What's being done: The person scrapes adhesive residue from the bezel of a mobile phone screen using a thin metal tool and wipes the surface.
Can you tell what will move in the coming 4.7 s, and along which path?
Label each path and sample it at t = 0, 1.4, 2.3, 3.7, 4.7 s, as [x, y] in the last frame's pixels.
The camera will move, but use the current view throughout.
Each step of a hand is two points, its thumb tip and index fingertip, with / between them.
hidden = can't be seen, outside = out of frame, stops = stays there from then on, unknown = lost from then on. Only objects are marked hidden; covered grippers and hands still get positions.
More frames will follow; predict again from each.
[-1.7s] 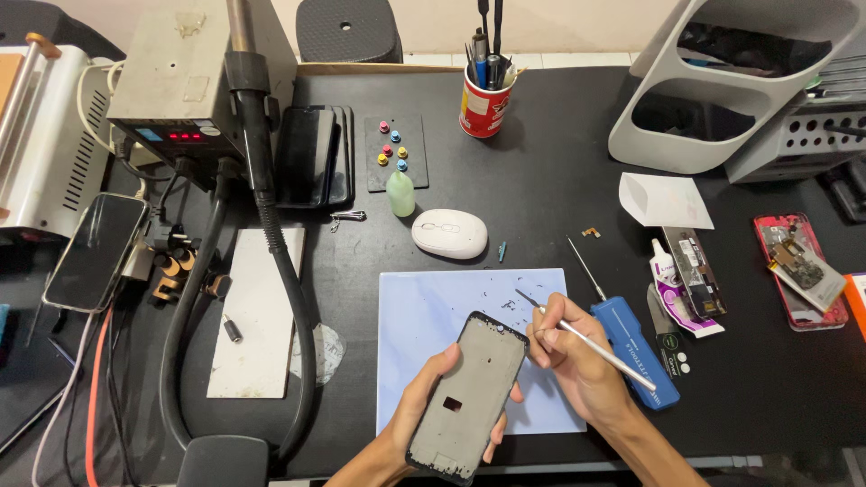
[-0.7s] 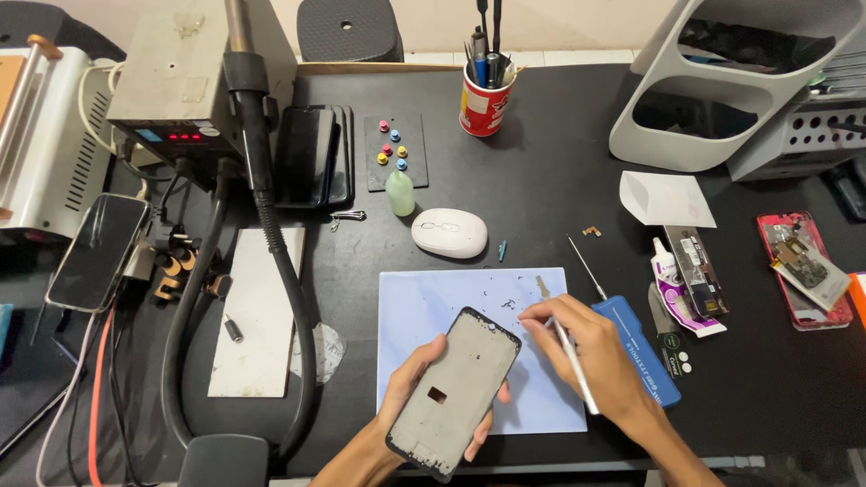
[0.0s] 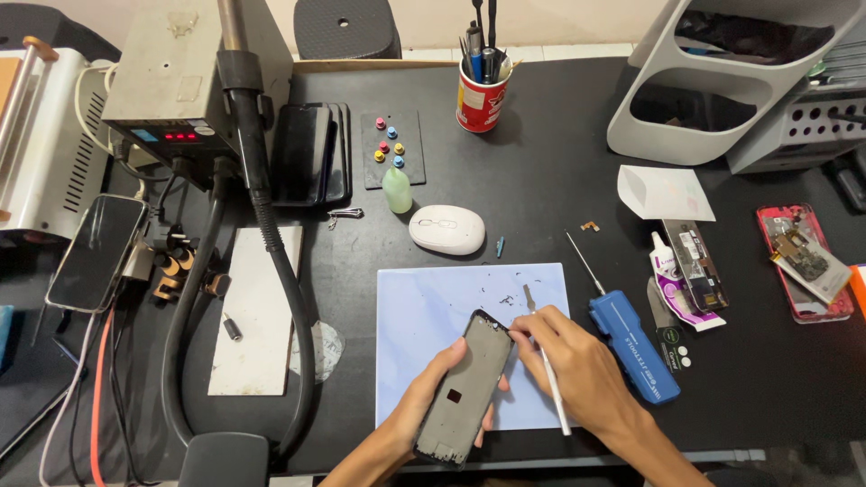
right hand: [517, 343]/[517, 330] [521, 344]/[525, 331] [519, 349]/[518, 330] [509, 357]/[521, 348] [506, 357]/[522, 341]

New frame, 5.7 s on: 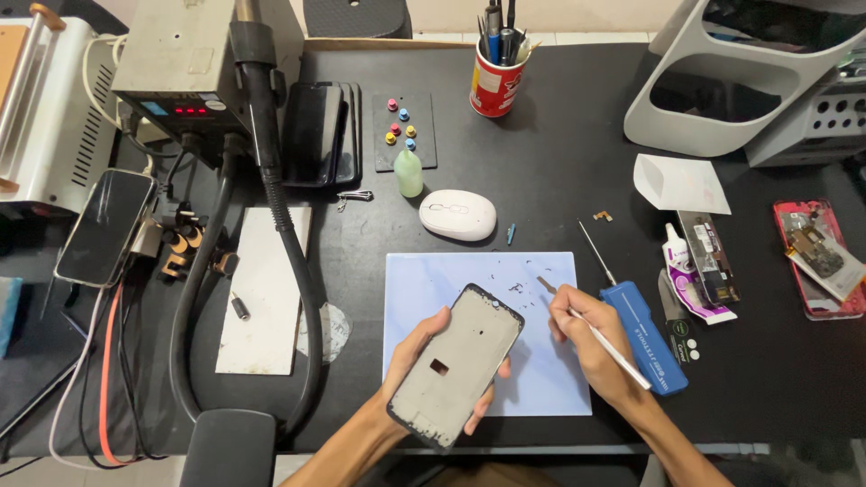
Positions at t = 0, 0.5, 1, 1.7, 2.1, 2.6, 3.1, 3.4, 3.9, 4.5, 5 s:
phone frame with grey plate and black bezel: [456, 368] [455, 376] [467, 374] [467, 372] [475, 376] [472, 375] [462, 373] [466, 375] [469, 375] [470, 374] [465, 382]
thin silver metal scraper knife: [594, 333] [572, 335] [577, 349] [538, 340] [550, 337] [585, 330] [584, 324] [573, 343] [544, 346] [573, 333] [587, 329]
left hand: [443, 307]/[507, 333] [439, 313]/[511, 342] [458, 321]/[513, 346] [455, 316]/[508, 337] [467, 323]/[515, 370] [463, 324]/[510, 347] [448, 311]/[515, 338] [455, 317]/[513, 339] [460, 320]/[511, 348] [461, 319]/[511, 345] [452, 318]/[519, 350]
right hand: [560, 316]/[561, 331] [536, 318]/[532, 309] [532, 332]/[531, 319] [519, 322]/[527, 318] [529, 313]/[531, 312] [556, 301]/[546, 317] [547, 309]/[546, 305] [525, 336]/[528, 318] [518, 331]/[527, 320] [540, 312]/[545, 316] [552, 300]/[564, 318]

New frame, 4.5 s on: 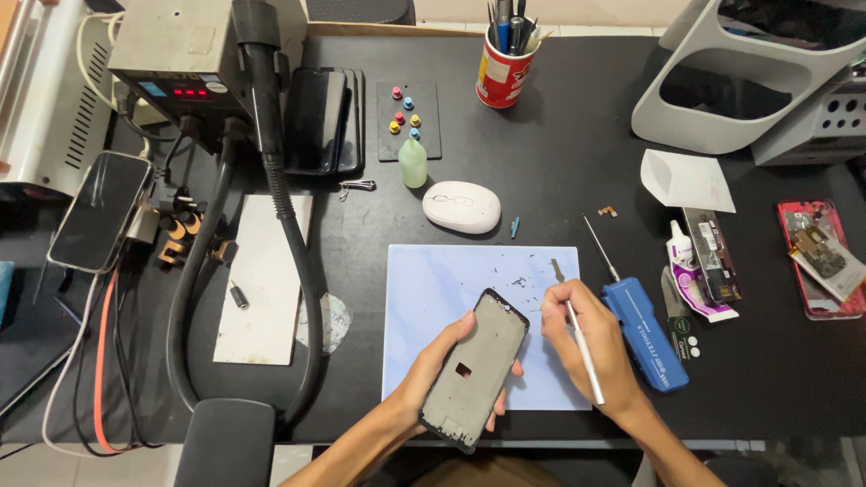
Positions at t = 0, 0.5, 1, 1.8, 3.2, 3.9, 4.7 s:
phone frame with grey plate and black bezel: [474, 371] [469, 378] [470, 379] [483, 347] [468, 354] stops
thin silver metal scraper knife: [578, 331] [591, 327] [599, 335] [590, 348] [550, 383] [549, 377] [548, 377]
left hand: [466, 315]/[515, 342] [457, 314]/[524, 347] [457, 315]/[526, 349] [486, 373]/[460, 296] [482, 387]/[467, 305] stops
right hand: [545, 310]/[549, 313] [558, 298]/[568, 316] [556, 314]/[548, 306] [543, 323]/[542, 334] [521, 360]/[530, 350] [521, 353]/[531, 347] [520, 350]/[531, 344]

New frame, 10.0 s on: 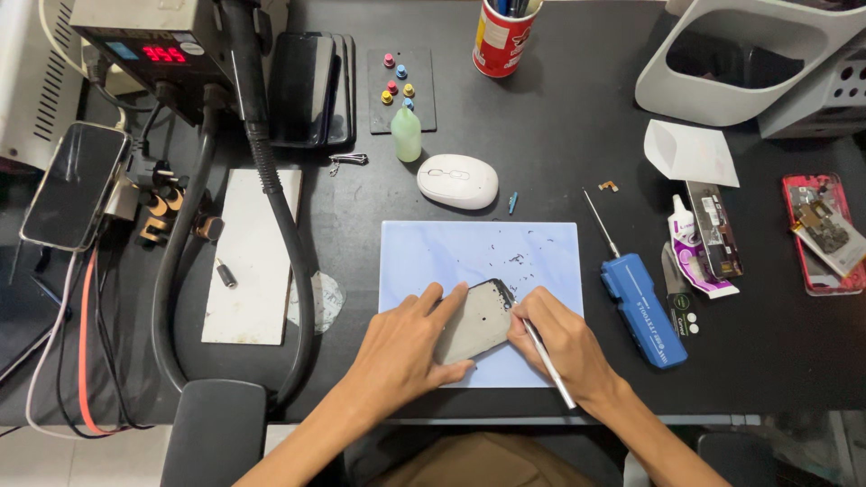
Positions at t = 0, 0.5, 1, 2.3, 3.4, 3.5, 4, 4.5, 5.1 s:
phone frame with grey plate and black bezel: [456, 334] [455, 332] [459, 332] [486, 295] [473, 347] [473, 347] [457, 333] [451, 322] [439, 318]
thin silver metal scraper knife: [540, 348] [555, 333] [553, 312] [575, 290] [536, 322] [536, 323] [542, 318] [574, 299] [568, 303]
left hand: [465, 370]/[460, 284] [459, 369]/[460, 283] [467, 368]/[459, 284] [501, 385]/[403, 260] [505, 388]/[475, 292] [507, 388]/[475, 291] [501, 380]/[486, 306] [482, 386]/[463, 285] [465, 376]/[458, 272]
right hand: [515, 326]/[522, 319] [523, 321]/[524, 310] [520, 295]/[517, 283] [531, 272]/[521, 275] [506, 310]/[512, 302] [505, 310]/[512, 301] [513, 308]/[522, 299] [548, 279]/[552, 283] [534, 292]/[527, 284]

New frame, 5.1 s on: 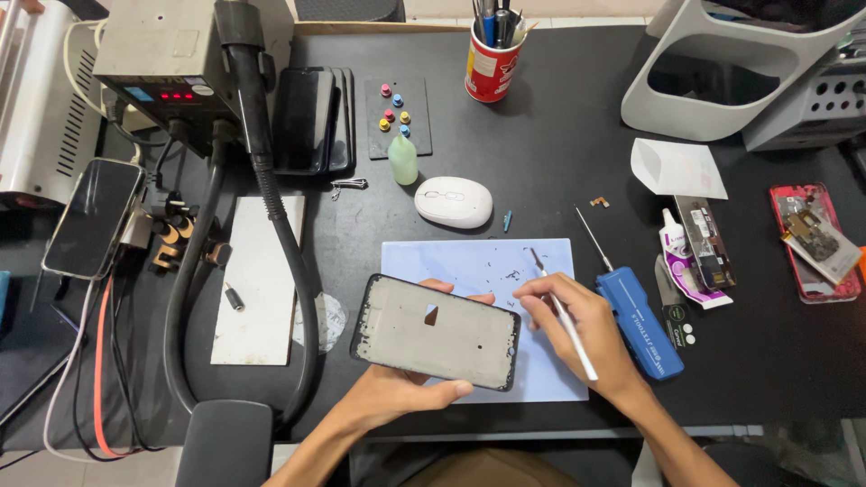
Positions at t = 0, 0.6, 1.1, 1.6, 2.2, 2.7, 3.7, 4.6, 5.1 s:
phone frame with grey plate and black bezel: [436, 333] [465, 358] [474, 359] [479, 366] [450, 334] [459, 350] [482, 380] [476, 372] [470, 367]
thin silver metal scraper knife: [563, 314] [548, 330] [533, 335] [535, 336] [556, 326] [553, 324] [549, 333] [553, 333] [555, 338]
left hand: [462, 388]/[453, 288] [487, 396]/[480, 311] [498, 395]/[485, 313] [499, 399]/[490, 315] [484, 387]/[464, 301] [489, 389]/[478, 307] [503, 401]/[496, 326] [503, 402]/[489, 324] [507, 404]/[473, 316]
right hand: [529, 305]/[523, 297] [513, 322]/[514, 312] [503, 332]/[510, 316] [506, 334]/[515, 324] [532, 317]/[535, 313] [514, 319]/[512, 310] [511, 329]/[523, 322] [516, 324]/[529, 319] [522, 325]/[532, 320]

